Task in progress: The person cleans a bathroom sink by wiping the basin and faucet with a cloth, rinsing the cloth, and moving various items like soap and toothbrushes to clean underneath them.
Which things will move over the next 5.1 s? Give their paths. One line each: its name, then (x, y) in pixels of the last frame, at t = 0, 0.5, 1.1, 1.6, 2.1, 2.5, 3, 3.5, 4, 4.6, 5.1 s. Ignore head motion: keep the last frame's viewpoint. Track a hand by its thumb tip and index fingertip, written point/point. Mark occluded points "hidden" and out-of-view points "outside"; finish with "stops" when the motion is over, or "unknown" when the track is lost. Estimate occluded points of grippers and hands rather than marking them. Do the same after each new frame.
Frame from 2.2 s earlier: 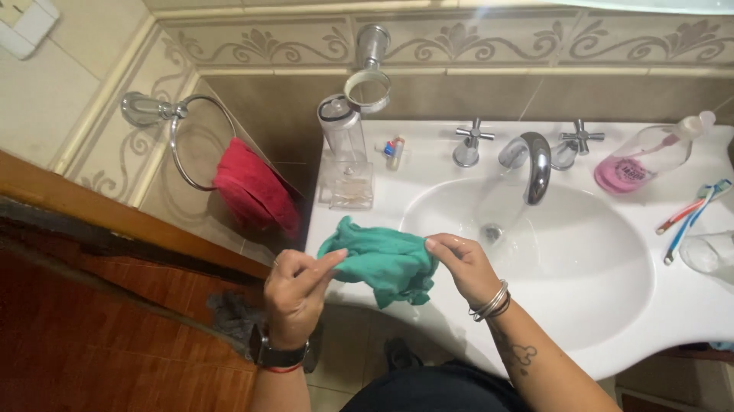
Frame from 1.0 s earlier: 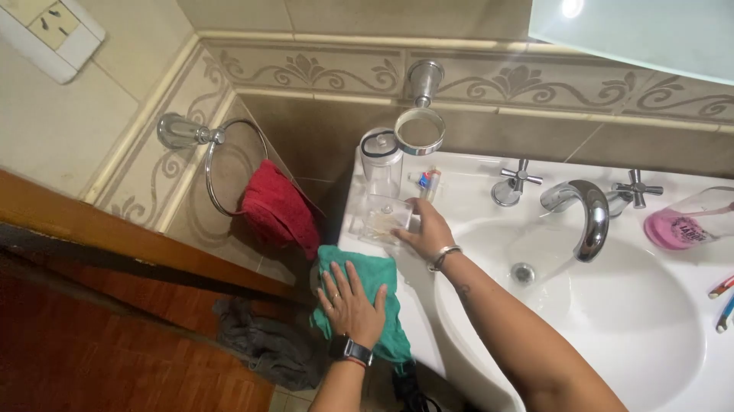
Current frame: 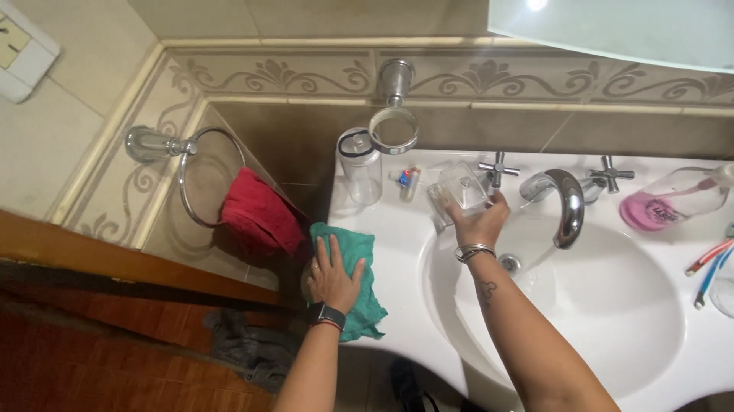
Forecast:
green cleaning cloth: (347, 277) (346, 279) (364, 205) (350, 296) (341, 305) (339, 309) (344, 303) (404, 243) (435, 189) (377, 342) (343, 333)
clear cotton swab box: (459, 192) (455, 196) (455, 196) (455, 196) (455, 196) (455, 196) (455, 196) (464, 192) (503, 237) (437, 198) (371, 253)
tall clear canister with black ring on lid: (360, 166) (360, 162) (513, 308) (433, 267) (354, 178) (354, 169) stops
small clear bottle with white cap: (411, 183) (411, 183) (411, 183) (411, 183) (411, 183) hidden hidden hidden (531, 273) (468, 216) (464, 219)
left hand: (362, 260)/(331, 237) (359, 266)/(337, 240) (389, 183)/(352, 166) (391, 304)/(371, 264) (372, 337)/(366, 303) (377, 339)/(366, 301) (380, 332)/(372, 294) (416, 228)/(401, 202) (468, 194)/(456, 173) (375, 367)/(406, 337) (352, 358)/(374, 324)
right hand: (450, 206)/(494, 193) (346, 192)/(375, 149) (480, 326)/(512, 280) (419, 287)/(438, 239) (348, 208)/(366, 160) (399, 188)/(395, 176) (391, 240)/(396, 215) (458, 215)/(493, 201) (497, 262)/(524, 245) (444, 220)/(463, 199) (394, 261)/(386, 223)

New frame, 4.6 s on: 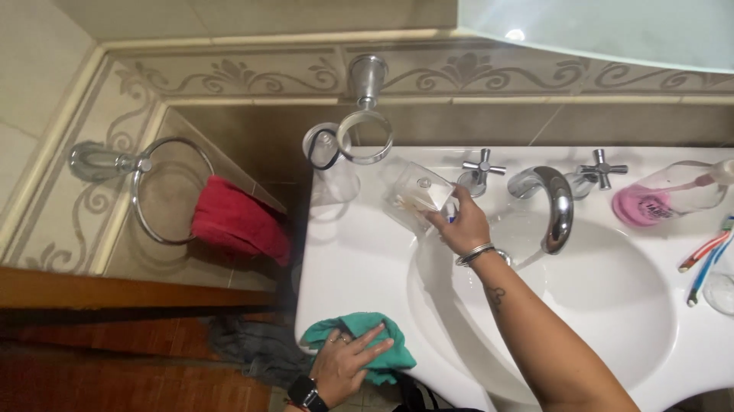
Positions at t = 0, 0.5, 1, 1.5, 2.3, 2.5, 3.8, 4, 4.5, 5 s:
green cleaning cloth: (361, 341) (327, 332) (329, 329) (332, 329) (336, 325) (336, 326) (338, 328) (338, 326) (392, 336) (402, 181)
clear cotton swab box: (417, 195) (352, 252) stops
tall clear canister with black ring on lid: (330, 162) (330, 162) (330, 162) (330, 162) (330, 162) (330, 162) (329, 167) (329, 178) (333, 187) (333, 187)
small clear bottle with white cap: (451, 211) (445, 217) (438, 224) (445, 178) (403, 110) (392, 103) (373, 121) stops
left hand: (361, 365)/(390, 335) (337, 356)/(358, 323) (343, 352)/(358, 320) (344, 352)/(360, 320) (364, 340)/(364, 314) (359, 344)/(364, 315) (358, 351)/(366, 316) (357, 350)/(366, 317) (400, 358)/(424, 336) (423, 184)/(397, 161)
right hand: (426, 215)/(446, 192) (376, 258)/(368, 219) (460, 205)/(420, 195) (453, 145)/(425, 163) (411, 123)/(414, 99) (401, 109)/(398, 92) (326, 194)/(336, 154) (318, 211)/(351, 158) (416, 253)/(428, 216) (620, 325)/(618, 310)

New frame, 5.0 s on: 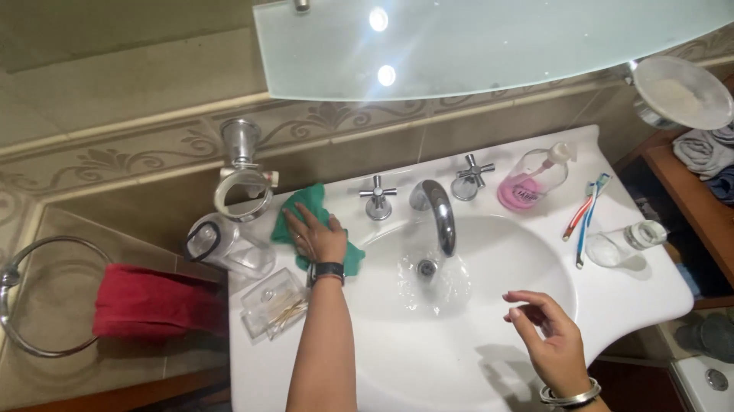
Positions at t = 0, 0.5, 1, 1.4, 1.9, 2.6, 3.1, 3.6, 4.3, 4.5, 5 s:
green cleaning cloth: (312, 227) (371, 264) (393, 200) (390, 242) (328, 205) (456, 162) (437, 206) (407, 308) (390, 302) (404, 350) (466, 356)
clear glass tumbler: (622, 245) (622, 245) (622, 245) (622, 245) (622, 245) (622, 245) (622, 245) (622, 245) (622, 245) (609, 248) (606, 275)
left hand: (332, 224)/(302, 209) (379, 265)/(385, 241) (405, 223)/(394, 188) (383, 255)/(396, 246) (326, 196)/(314, 190) (441, 162)/(447, 162) (455, 206)/(446, 198) (389, 321)/(408, 294) (381, 307)/(390, 284) (392, 355)/(406, 336) (456, 325)/(457, 318)
right hand: (514, 314)/(510, 300) (527, 300)/(518, 294) (566, 318)/(557, 311) (575, 315)/(567, 307) (571, 315)/(563, 310) (589, 317)/(580, 315) (574, 318)/(567, 312) (568, 328)/(559, 322) (607, 277)/(644, 267) (610, 245)/(647, 233) (648, 264)/(653, 275)

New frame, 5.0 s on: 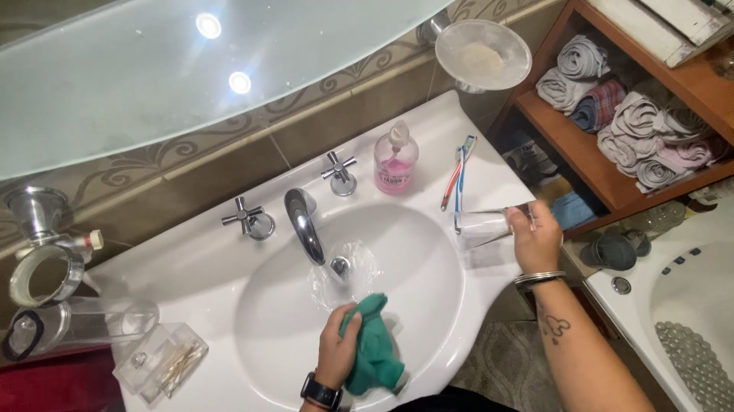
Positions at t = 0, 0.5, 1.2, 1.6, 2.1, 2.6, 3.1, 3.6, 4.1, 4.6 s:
green cleaning cloth: (373, 343) (400, 314) (365, 353) (319, 344) (321, 350) (334, 370) (321, 359) (317, 344) (326, 353) (327, 353)
clear glass tumbler: (487, 227) (391, 293) (357, 306) (353, 274) (113, 270) (50, 262) (64, 272) stops
pair of red and blue toothbrushes: (458, 177) (458, 177) (458, 177) (458, 177) (458, 177) (458, 177) (458, 177) (457, 174) (447, 226) outside
left hand: (357, 316)/(361, 308) (392, 331)/(400, 296) (373, 332)/(373, 314) (310, 323)/(315, 311) (322, 359)/(303, 322) (333, 357)/(321, 335) (318, 356)/(311, 331) (317, 348)/(304, 321) (325, 358)/(310, 326) (326, 360)/(312, 325)
right hand: (509, 211)/(517, 219) (403, 265)/(412, 278) (363, 286)/(351, 281) (349, 274)/(350, 250) (97, 329)/(79, 250) (33, 305)/(49, 239) (355, 215)/(356, 210) (443, 158)/(463, 181) (440, 222)/(444, 224) outside

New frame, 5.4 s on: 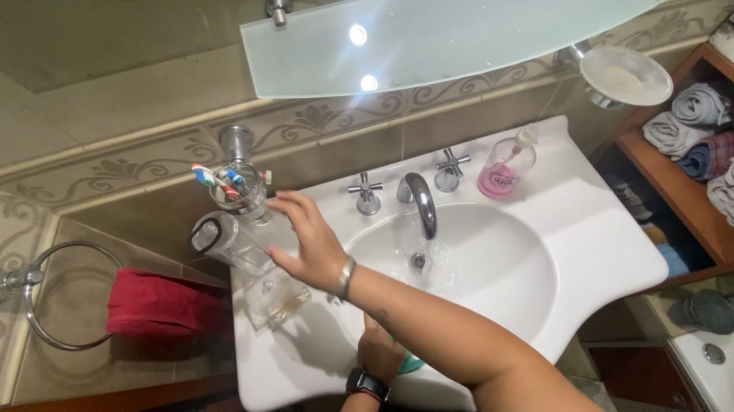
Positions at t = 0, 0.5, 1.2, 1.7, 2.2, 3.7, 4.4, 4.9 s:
green cleaning cloth: (409, 363) (347, 226) (376, 176) (450, 150) (469, 140) (447, 286) (419, 286) (431, 277)
pink soap pump bottle: (506, 166) (506, 166) (506, 166) (506, 166) (506, 166) (463, 251) (435, 266) (443, 253)
left hand: (399, 335)/(390, 314) (347, 234)/(335, 212) (373, 166)/(355, 168) (446, 138)/(436, 148) (467, 134)/(455, 136) (433, 243)/(420, 249) (453, 302)/(438, 257) (456, 281)/(452, 250)
right hand: (271, 250)/(270, 207) (557, 312)/(554, 302) (575, 306)/(572, 301) (567, 308)/(562, 303) (522, 219)/(552, 183) (455, 266)/(450, 239) (423, 265)/(412, 268) (442, 260)/(418, 270)

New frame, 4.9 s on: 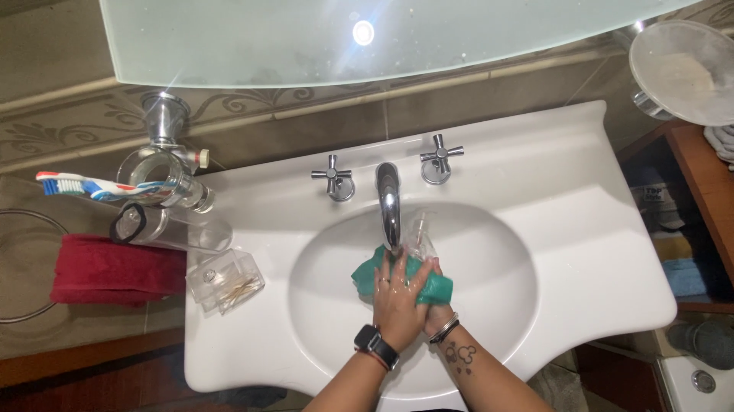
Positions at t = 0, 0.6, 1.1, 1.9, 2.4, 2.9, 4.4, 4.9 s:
green cleaning cloth: (399, 280) (419, 278) (430, 268) (466, 259) (496, 158) (592, 218) (395, 271) (379, 281)
pink soap pump bottle: (422, 252) (451, 303) (465, 281) (552, 285) (591, 291) (636, 311) (518, 154) (519, 153)
left hand: (426, 289)/(428, 254) (444, 249)/(434, 238) (445, 241)/(445, 230) (454, 246)/(447, 233) (513, 170)/(498, 138) (589, 230)/(624, 229) (392, 239)/(387, 228) (349, 250)/(381, 253)
right hand: (417, 260)/(393, 263) (457, 271)/(431, 285) (455, 295)/(447, 271) (514, 310)/(559, 271) (561, 312)/(590, 274) (584, 335)/(627, 297) (482, 171)/(546, 162) (375, 235)/(380, 230)

